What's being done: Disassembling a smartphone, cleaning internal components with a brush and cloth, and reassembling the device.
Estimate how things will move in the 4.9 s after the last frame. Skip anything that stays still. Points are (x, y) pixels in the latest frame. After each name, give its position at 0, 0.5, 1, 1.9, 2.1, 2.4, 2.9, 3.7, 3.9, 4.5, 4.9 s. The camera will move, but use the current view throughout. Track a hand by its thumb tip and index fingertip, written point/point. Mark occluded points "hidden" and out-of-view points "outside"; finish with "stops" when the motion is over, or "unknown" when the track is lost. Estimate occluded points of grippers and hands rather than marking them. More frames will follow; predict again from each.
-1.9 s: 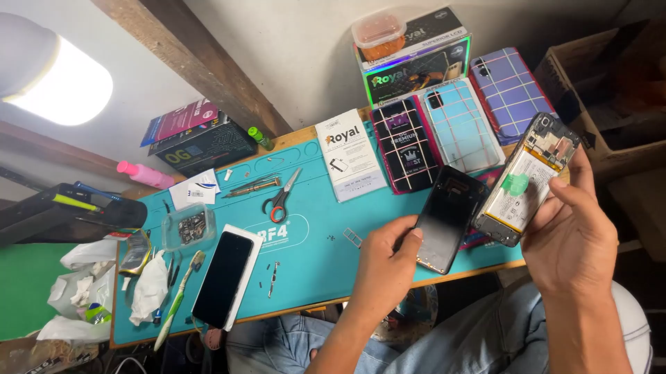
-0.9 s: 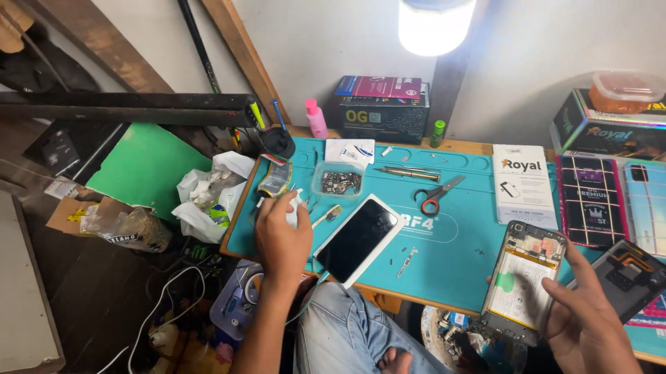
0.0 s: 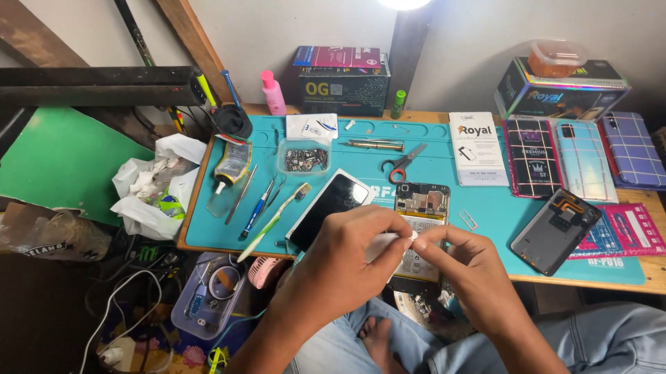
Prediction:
opened smartphone body with exposed battery: (419, 226) (439, 238) (472, 265) (499, 258) (499, 255) (501, 255) (501, 256) (509, 239) (508, 242) (490, 255) (501, 249)
white cleaning tissue: (383, 247) (415, 264) (432, 277) (474, 240) (471, 236) (472, 234) (473, 232) (461, 254) (458, 259) (465, 238) (470, 235)
left hand: (405, 239)/(406, 241) (434, 264)/(435, 255) (459, 254)/(458, 254) (491, 224)/(496, 219) (488, 222)/(496, 220) (488, 223)/(495, 221) (491, 221)/(497, 220) (497, 213)/(495, 218) (474, 222)/(481, 224) (487, 217)/(491, 219) (490, 216)/(494, 220)
right hand: (417, 240)/(415, 250) (438, 251)/(428, 262) (479, 259)/(475, 230) (497, 260)/(483, 230) (497, 259)/(481, 231) (497, 259)/(483, 230) (497, 262)/(481, 229) (503, 255)/(492, 212) (504, 258)/(495, 210) (492, 256)/(475, 228) (497, 255)/(487, 218)

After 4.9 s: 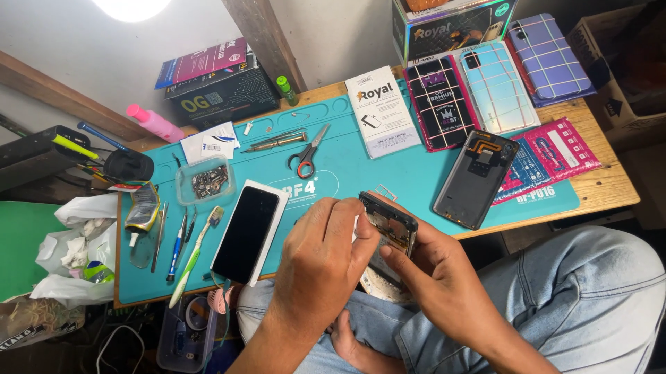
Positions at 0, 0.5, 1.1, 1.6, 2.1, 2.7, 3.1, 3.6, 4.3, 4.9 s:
opened smartphone body with exposed battery: (387, 239) (389, 228) (387, 242) (390, 234) (419, 234) (570, 160) (603, 161) (608, 162) (480, 200) (400, 214)
dark Vivo phone back cover: (476, 180) (476, 180) (476, 180) (476, 180) (476, 180) (476, 180) (477, 180) (485, 181) (409, 198) (358, 224)
white cleaning tissue: (356, 231) (356, 236) (355, 228) (372, 258) (194, 242) (155, 249) stops
left hand: (356, 212)/(359, 217) (359, 216)/(360, 217) (355, 211)/(357, 218) (358, 215)/(360, 214) (167, 211)/(171, 209) (347, 216)/(346, 209) (475, 215)/(436, 176) (476, 200)/(456, 187) (389, 217)/(385, 220) (345, 247)/(358, 217)
right hand: (381, 248)/(369, 207) (381, 247)/(372, 201) (378, 251)/(365, 218) (398, 263)/(380, 202) (424, 228)/(425, 195) (589, 158)/(590, 125) (611, 167)/(622, 130) (628, 163)/(635, 133) (480, 217)/(528, 150) (398, 221)/(413, 178)

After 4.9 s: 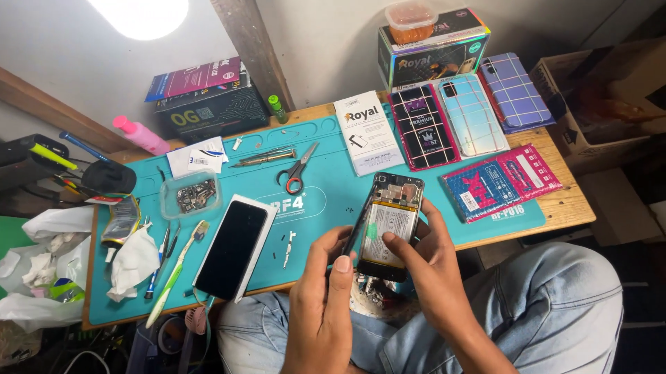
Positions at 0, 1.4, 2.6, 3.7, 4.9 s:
opened smartphone body with exposed battery: (389, 226) (417, 232) (420, 238) (411, 244) (404, 243)
dark Vivo phone back cover: (354, 234) (405, 243) (410, 248) (399, 249) (391, 242)
left hand: (341, 256)/(351, 229) (400, 275)/(369, 234) (405, 279)/(372, 237) (398, 284)/(362, 242) (392, 268)/(361, 236)
right hand: (388, 234)/(401, 193) (405, 230)/(400, 199) (416, 220)/(393, 223) (410, 222)/(389, 219) (405, 255)/(396, 218)

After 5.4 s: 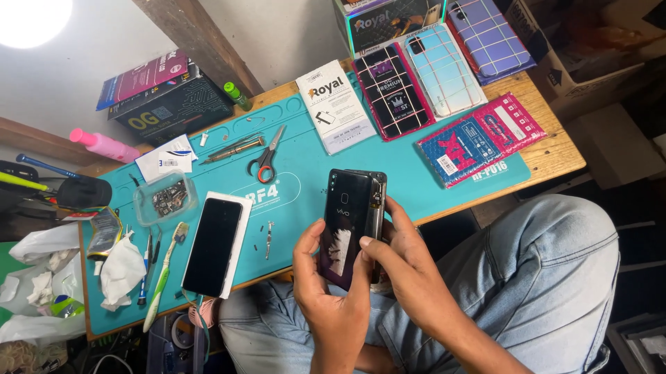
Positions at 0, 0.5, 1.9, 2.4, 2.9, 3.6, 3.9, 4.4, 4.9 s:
opened smartphone body with exposed battery: (376, 220) (369, 230) (389, 219) (400, 214) (398, 206) (375, 225) (371, 231) (387, 215) (383, 218)
dark Vivo phone back cover: (344, 229) (343, 220) (361, 214) (368, 216) (371, 205) (349, 229) (345, 236) (362, 200) (355, 212)
small silver metal bracket: (270, 239) (270, 239) (270, 239) (270, 239) (271, 231) (286, 217) (321, 236) (342, 276) (348, 272)
left hand: (364, 251)/(322, 223) (337, 245)/(330, 222) (345, 244)/(352, 220) (321, 248)/(322, 220) (271, 246)/(266, 247) (279, 237)/(275, 228) (307, 249)/(310, 243) (329, 300)/(322, 287) (362, 267)/(343, 285)
right hand: (367, 240)/(365, 192) (388, 217)/(347, 217) (352, 232)/(355, 226) (367, 227)/(371, 209) (370, 210)/(371, 197) (350, 234)/(342, 222) (346, 239)/(335, 228) (373, 196)/(352, 202) (364, 214)/(338, 210)

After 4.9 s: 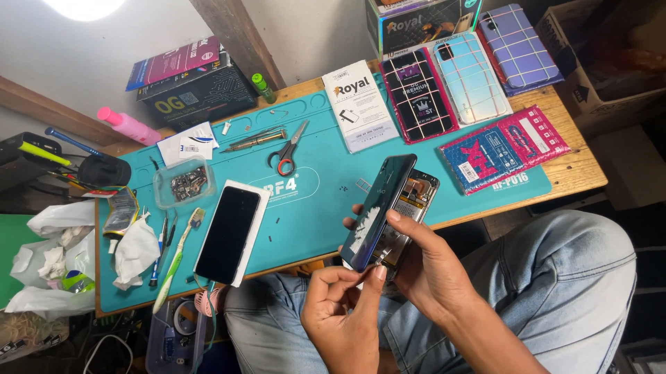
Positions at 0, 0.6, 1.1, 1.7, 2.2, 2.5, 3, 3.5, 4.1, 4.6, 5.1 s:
opened smartphone body with exposed battery: (406, 220) (414, 215) (405, 220) (405, 218) (401, 223) (408, 214) (414, 214) (418, 211) (414, 209) (412, 207) (421, 203)
dark Vivo phone back cover: (378, 212) (380, 209) (379, 208) (381, 205) (374, 218) (382, 203) (386, 206) (390, 203) (393, 192) (382, 199) (390, 196)
left hand: (381, 267)/(360, 283) (378, 257)/(375, 245) (352, 267)/(322, 238) (378, 272)/(373, 265) (365, 257)/(353, 223) (364, 271)/(360, 272) (367, 243)/(354, 260) (363, 249)/(363, 253) (357, 277)/(360, 268) (378, 244)/(367, 254) (393, 231)/(392, 227)
right hand: (389, 214)/(360, 209) (387, 214)/(368, 202) (388, 211)/(361, 200) (383, 206)/(367, 203) (380, 219)/(359, 213) (386, 202)/(367, 202) (388, 213)/(375, 195) (392, 210)/(378, 194) (395, 196)/(384, 184) (381, 208)/(371, 192) (388, 203)/(379, 191)

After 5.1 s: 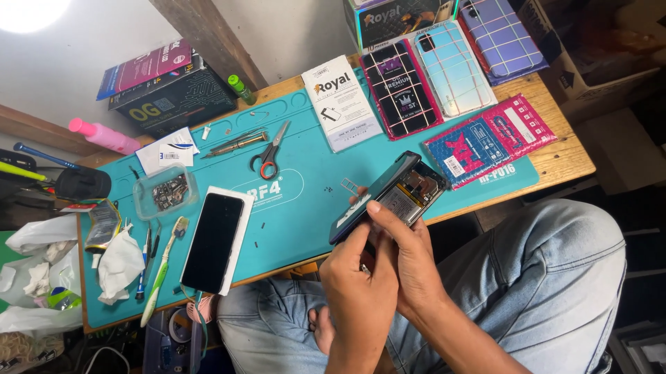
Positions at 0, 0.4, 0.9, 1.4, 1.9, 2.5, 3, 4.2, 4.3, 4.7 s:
opened smartphone body with exposed battery: (405, 203) (406, 197) (403, 207) (327, 239) (313, 229) (310, 225) (317, 223) (314, 222) (312, 222) (313, 231)
dark Vivo phone back cover: (374, 197) (375, 193) (380, 193) (303, 232) (288, 227) (283, 227) (287, 229) (300, 234) (297, 235) (311, 232)
small silver metal bracket: hidden hidden hidden (271, 274) (272, 262) (274, 269) (279, 271) (282, 269) (283, 270) (287, 274)
left hand: (378, 233)/(378, 228) (382, 226)/(384, 219) (368, 301)/(359, 262) (290, 278)/(264, 245) (291, 259)/(267, 236) (290, 260)/(268, 244) (299, 262)/(272, 247) (316, 260)/(269, 248) (320, 259)/(269, 247) (321, 266)/(272, 250)
right hand: (371, 205)/(362, 192) (374, 199)/(368, 198) (384, 196)/(367, 194) (302, 241)/(298, 230) (294, 214)/(292, 210) (315, 231)/(307, 207) (325, 238)/(327, 196) (307, 221)/(310, 203) (300, 220)/(289, 205) (303, 222)/(330, 193)

